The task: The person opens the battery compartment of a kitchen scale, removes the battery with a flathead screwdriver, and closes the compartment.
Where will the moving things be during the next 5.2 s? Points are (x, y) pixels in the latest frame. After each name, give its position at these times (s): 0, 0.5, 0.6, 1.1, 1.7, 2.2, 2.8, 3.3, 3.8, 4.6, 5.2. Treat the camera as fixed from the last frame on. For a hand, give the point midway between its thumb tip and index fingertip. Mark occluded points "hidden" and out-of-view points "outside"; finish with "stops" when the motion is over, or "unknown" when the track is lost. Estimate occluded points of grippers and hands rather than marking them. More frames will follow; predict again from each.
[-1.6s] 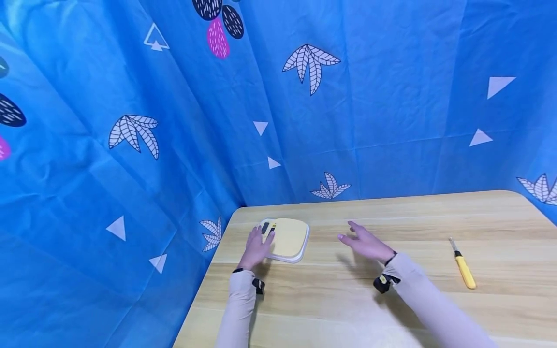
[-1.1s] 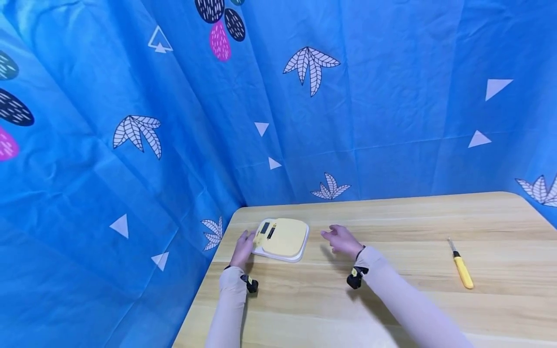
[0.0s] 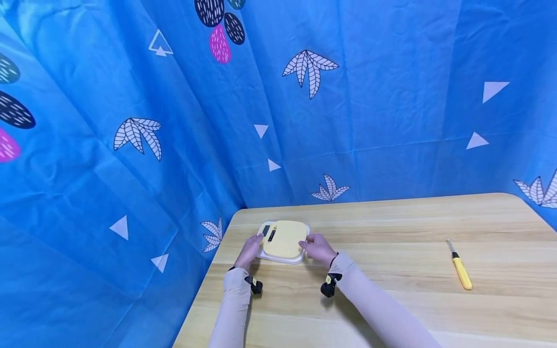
yellow and white kitchen scale: (283, 241) (292, 243) (294, 244) (306, 247) (314, 249) (314, 249) (315, 249) (316, 252) (325, 258) (342, 263) (352, 269)
left hand: (256, 235) (267, 240) (270, 241) (284, 250) (286, 247) (278, 232) (287, 234) (286, 243) (295, 255) (317, 272) (331, 290)
right hand: (296, 246) (308, 248) (311, 248) (326, 248) (342, 244) (345, 258) (339, 260) (342, 258) (354, 252) (365, 242) (366, 243)

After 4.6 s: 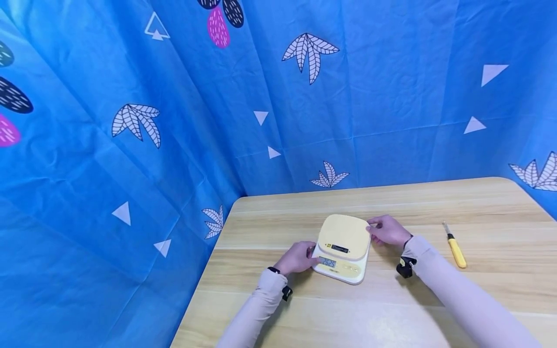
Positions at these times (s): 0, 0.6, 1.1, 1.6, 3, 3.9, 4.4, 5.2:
yellow and white kitchen scale: (342, 248) (352, 254) (353, 254) (354, 254) (354, 253) (349, 241) (347, 228) (352, 232)
left hand: (318, 257) (332, 273) (333, 274) (323, 254) (324, 242) (320, 228) (319, 219) (321, 238)
right hand: (365, 227) (366, 228) (366, 227) (372, 234) (372, 245) (370, 231) (370, 219) (376, 238)

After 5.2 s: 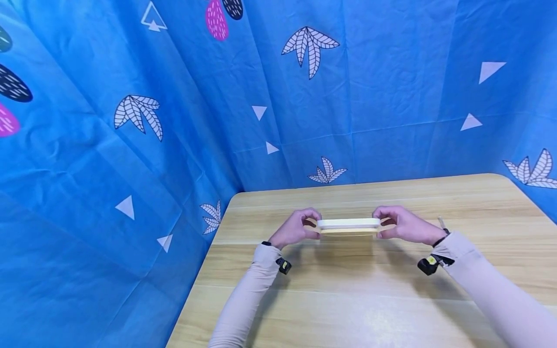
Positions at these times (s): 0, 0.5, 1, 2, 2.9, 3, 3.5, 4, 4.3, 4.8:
yellow and white kitchen scale: (349, 226) (352, 241) (353, 249) stops
left hand: (319, 232) (321, 249) (320, 258) (322, 264) (315, 220) (316, 219) (322, 222) (324, 225) (325, 226) (322, 229)
right hand: (373, 232) (381, 250) (381, 263) (382, 270) (387, 257) (389, 259) (385, 268) (380, 275) (380, 275) (385, 269)

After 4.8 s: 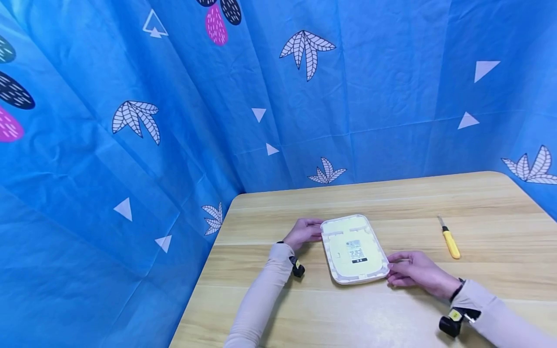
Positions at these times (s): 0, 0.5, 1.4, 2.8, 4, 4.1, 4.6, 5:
small white battery cover: (342, 255) (347, 258) (356, 256) (363, 253) stops
left hand: (322, 228) (318, 233) (318, 244) (325, 249) (318, 238) stops
right hand: (385, 266) (390, 255) (389, 236) (377, 221) (371, 229) (370, 233) (364, 247) (367, 253)

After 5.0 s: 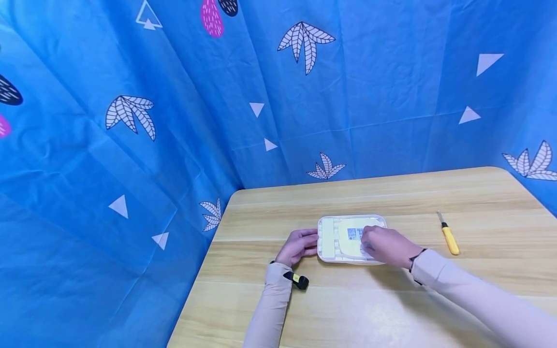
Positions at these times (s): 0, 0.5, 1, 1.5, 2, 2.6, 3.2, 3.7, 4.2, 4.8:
small white battery cover: (359, 248) (358, 249) (356, 248) (356, 245) (356, 243) (358, 238) (362, 236) (379, 240) (396, 243) (410, 257)
right hand: (366, 252) (365, 251) (368, 253) (367, 253) (365, 249) (364, 244) (370, 241) (383, 240) (400, 244) (416, 258)

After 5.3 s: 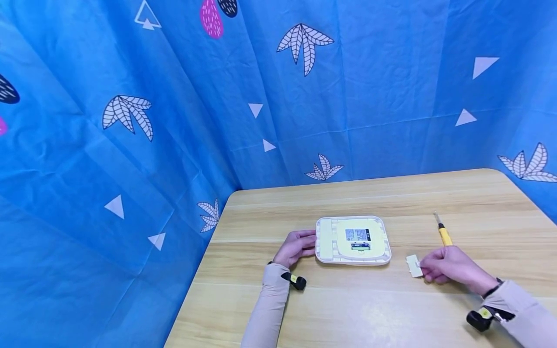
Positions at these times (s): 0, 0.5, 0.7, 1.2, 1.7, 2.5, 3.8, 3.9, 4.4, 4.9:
right hand: (419, 268) (421, 273) (421, 273) (422, 272) (423, 274) (443, 246) (450, 237) (448, 238) (438, 244) (437, 245)

